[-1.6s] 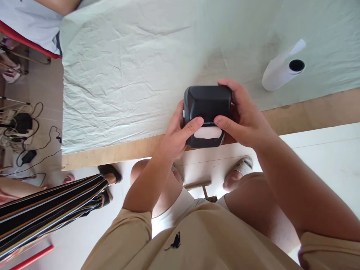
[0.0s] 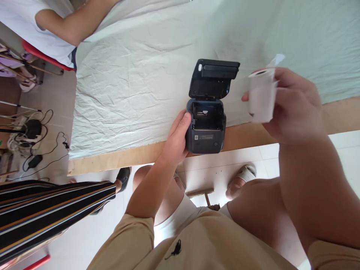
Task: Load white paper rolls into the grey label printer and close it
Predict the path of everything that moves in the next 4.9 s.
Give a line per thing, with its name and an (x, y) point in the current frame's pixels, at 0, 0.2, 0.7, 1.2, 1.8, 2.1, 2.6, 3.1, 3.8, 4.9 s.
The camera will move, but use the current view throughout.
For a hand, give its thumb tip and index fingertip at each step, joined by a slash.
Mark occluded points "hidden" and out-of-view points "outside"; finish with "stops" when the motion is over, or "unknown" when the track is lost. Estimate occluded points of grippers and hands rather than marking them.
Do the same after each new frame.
white paper roll with narrow core: (262, 95) (256, 92) (238, 96) stops
thin white paper roll with wide black core: (279, 86) (279, 86) (279, 86) (265, 89) (273, 89) (274, 92) (219, 110) (203, 122) hidden (205, 127)
left hand: (187, 107)/(199, 111) (186, 106)/(198, 111) (188, 107)/(197, 112) (187, 108)/(197, 112) (186, 108)/(197, 112) (185, 107)/(197, 112) (199, 111)/(201, 108) (202, 117)/(196, 104) (208, 127)/(198, 108) (183, 106)/(194, 118)
right hand: (247, 97)/(241, 85) (242, 96)/(244, 89) (252, 96)/(263, 75) (258, 104)/(263, 82) (260, 102)/(269, 76) (253, 105)/(265, 78) (226, 113)/(220, 103) (212, 126)/(211, 131) (216, 122)/(242, 132) (219, 118)/(238, 120)

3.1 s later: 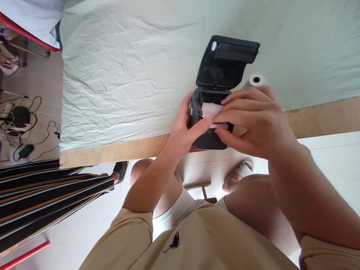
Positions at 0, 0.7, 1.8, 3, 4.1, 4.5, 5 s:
white paper roll with narrow core: (255, 83) (255, 83) (255, 83) (255, 83) (277, 80) (214, 104) (217, 106)
thin white paper roll with wide black core: (214, 114) hidden (213, 120) hidden hidden (297, 81) (297, 81)
left hand: (210, 109)/(201, 94) (217, 120)/(204, 98) (188, 96)/(199, 110) (184, 90)/(205, 90) (200, 102)/(210, 101) (211, 108)/(209, 96) (214, 110)/(211, 96)
right hand: (220, 120)/(219, 125) (225, 115)/(253, 127) (230, 111)/(251, 114) unknown

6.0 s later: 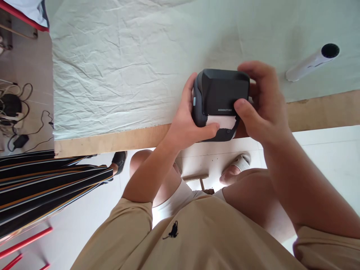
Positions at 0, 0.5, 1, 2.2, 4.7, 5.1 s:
thin white paper roll with wide black core: (312, 62) (312, 62) (312, 62) (312, 62) hidden (221, 98)
left hand: (223, 126)/(200, 71) (219, 93)/(213, 91) (216, 95)/(212, 88) (184, 80)/(201, 94) (214, 92)/(209, 83) (211, 90)/(209, 86)
right hand: (234, 107)/(234, 70) (229, 110)/(231, 70) (227, 109)/(229, 73) (219, 118)/(232, 73) unknown

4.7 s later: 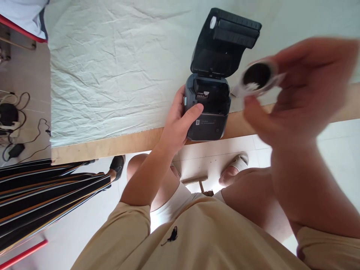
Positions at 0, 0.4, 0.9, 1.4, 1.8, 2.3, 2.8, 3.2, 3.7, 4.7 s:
thin white paper roll with wide black core: hidden (211, 101) (210, 108) (209, 109) (210, 107) (210, 105) (210, 103) (214, 108) (301, 61) (293, 62)
left hand: (202, 97)/(199, 89) (199, 95)/(199, 91) (211, 118)/(199, 89) (210, 118)/(200, 91) (201, 94)/(200, 94) (183, 84)/(199, 91) (183, 87)/(196, 101) (184, 83)/(204, 101) (185, 82)/(199, 97) (189, 88)/(199, 97)

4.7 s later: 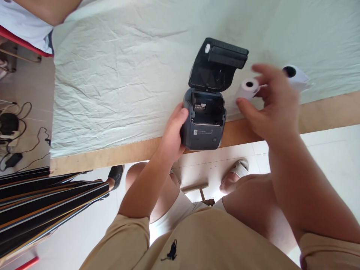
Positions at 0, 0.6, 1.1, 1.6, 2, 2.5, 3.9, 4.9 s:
white paper roll with narrow core: (246, 92) (206, 112) (208, 119) hidden hidden hidden (249, 90) (241, 86)
thin white paper roll with wide black core: (288, 76) (288, 76) (288, 76) (288, 76) (288, 76) (288, 76) (288, 76) (274, 81)
left hand: (187, 101)/(197, 108) (202, 114)/(199, 104) (211, 132)/(195, 95) (210, 138)/(186, 91) (202, 113)/(197, 98) (177, 99)/(191, 109) (176, 93)/(202, 99) (179, 93)/(200, 103)
right hand: (235, 103)/(246, 71) (224, 108)/(208, 107) (234, 102)/(246, 60) (215, 116)/(212, 87) (210, 119)/(210, 88) (207, 128)/(212, 89) (231, 95)/(239, 87) (257, 91)/(271, 66)

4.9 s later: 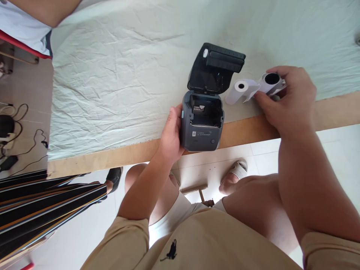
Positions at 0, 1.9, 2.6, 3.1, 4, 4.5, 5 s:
white paper roll with narrow core: (237, 92) (237, 92) (237, 92) (237, 92) (237, 92) (237, 92) (244, 97)
thin white paper roll with wide black core: (269, 84) hidden hidden (204, 116) (308, 76) (289, 80) (289, 80)
left hand: (178, 96)/(198, 106) (202, 121)/(188, 103) (182, 101)/(193, 110) (186, 101)/(195, 112) (192, 104)/(200, 105) stops

